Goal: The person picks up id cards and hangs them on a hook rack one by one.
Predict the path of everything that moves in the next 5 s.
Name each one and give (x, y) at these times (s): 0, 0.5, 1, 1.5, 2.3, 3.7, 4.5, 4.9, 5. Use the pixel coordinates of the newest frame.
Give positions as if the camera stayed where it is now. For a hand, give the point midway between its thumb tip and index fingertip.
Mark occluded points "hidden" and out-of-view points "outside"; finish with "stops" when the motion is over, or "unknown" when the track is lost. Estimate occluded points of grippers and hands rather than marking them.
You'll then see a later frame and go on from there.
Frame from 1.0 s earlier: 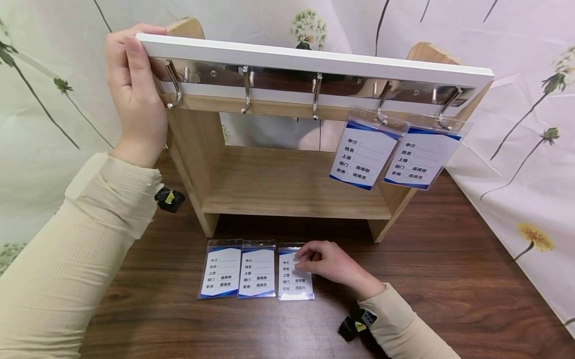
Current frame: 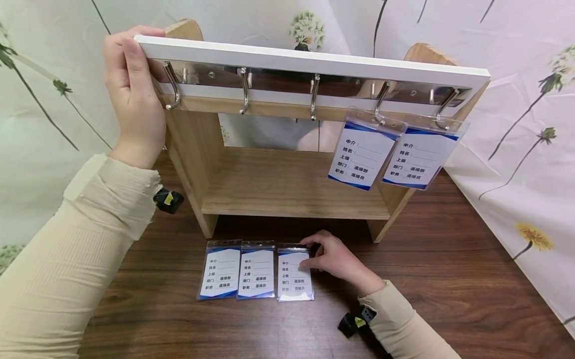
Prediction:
blue and white ID card in clear sleeve: (295, 273) (295, 274) (297, 278) (296, 279) (297, 265) (292, 250) (286, 245) stops
right hand: (288, 255) (289, 260) (289, 263) (291, 263) (292, 246) (289, 231) (282, 223) stops

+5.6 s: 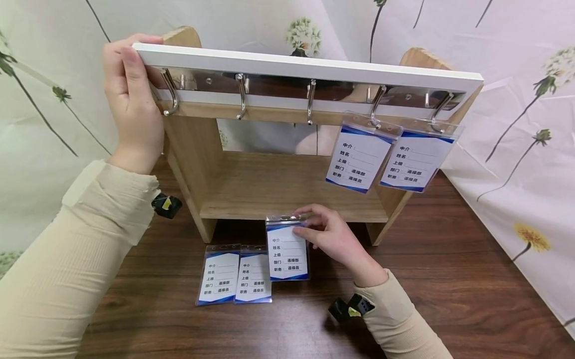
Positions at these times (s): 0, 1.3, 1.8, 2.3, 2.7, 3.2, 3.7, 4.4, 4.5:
blue and white ID card in clear sleeve: (287, 249) (280, 255) (278, 257) stops
right hand: (282, 222) (273, 231) (271, 234) (271, 234) stops

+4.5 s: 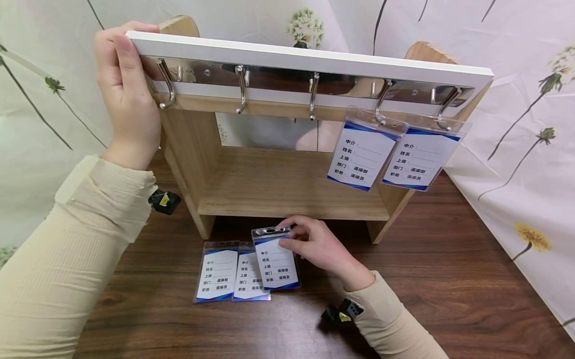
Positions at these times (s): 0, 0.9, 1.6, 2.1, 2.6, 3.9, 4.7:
blue and white ID card in clear sleeve: (276, 259) (285, 242) (299, 229) (305, 226) (314, 225) (323, 226) (319, 229)
right hand: (267, 235) (281, 220) (298, 206) (304, 201) (312, 194) (317, 194) (312, 195)

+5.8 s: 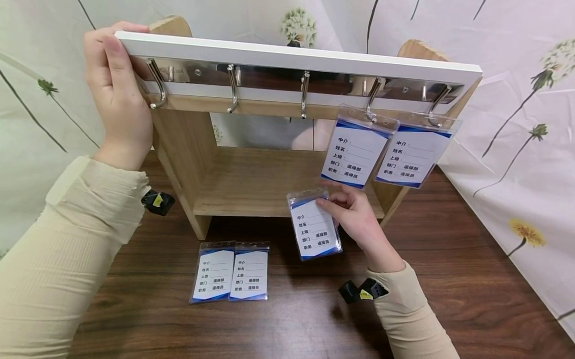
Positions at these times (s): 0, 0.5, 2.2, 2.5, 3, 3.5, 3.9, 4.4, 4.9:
blue and white ID card in clear sleeve: (314, 225) (313, 220) (297, 228) (291, 234) (292, 237) (294, 230) (294, 222) (294, 210) (297, 197)
right hand: (308, 190) (311, 189) (298, 201) (293, 208) (296, 210) (297, 201) (296, 193) (299, 182) (306, 169)

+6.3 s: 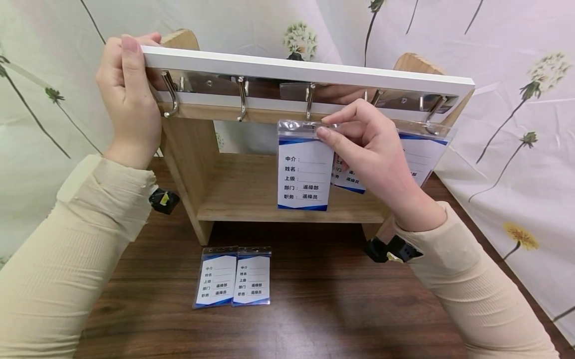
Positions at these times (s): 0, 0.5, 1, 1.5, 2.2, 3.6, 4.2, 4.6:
blue and white ID card in clear sleeve: (305, 168) (303, 164) (304, 166) (304, 165) (302, 166) (303, 152) stops
right hand: (313, 130) (310, 127) (309, 124) (307, 124) (308, 123) (318, 128) (327, 150) (326, 168)

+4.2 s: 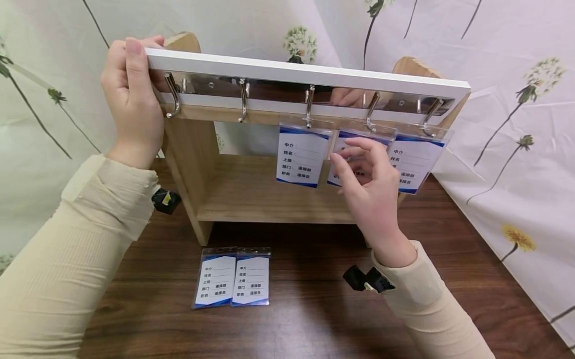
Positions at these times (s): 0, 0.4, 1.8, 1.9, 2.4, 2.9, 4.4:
right hand: (326, 151) (325, 169) (295, 209) (294, 211) (281, 222) (270, 232) (257, 255)

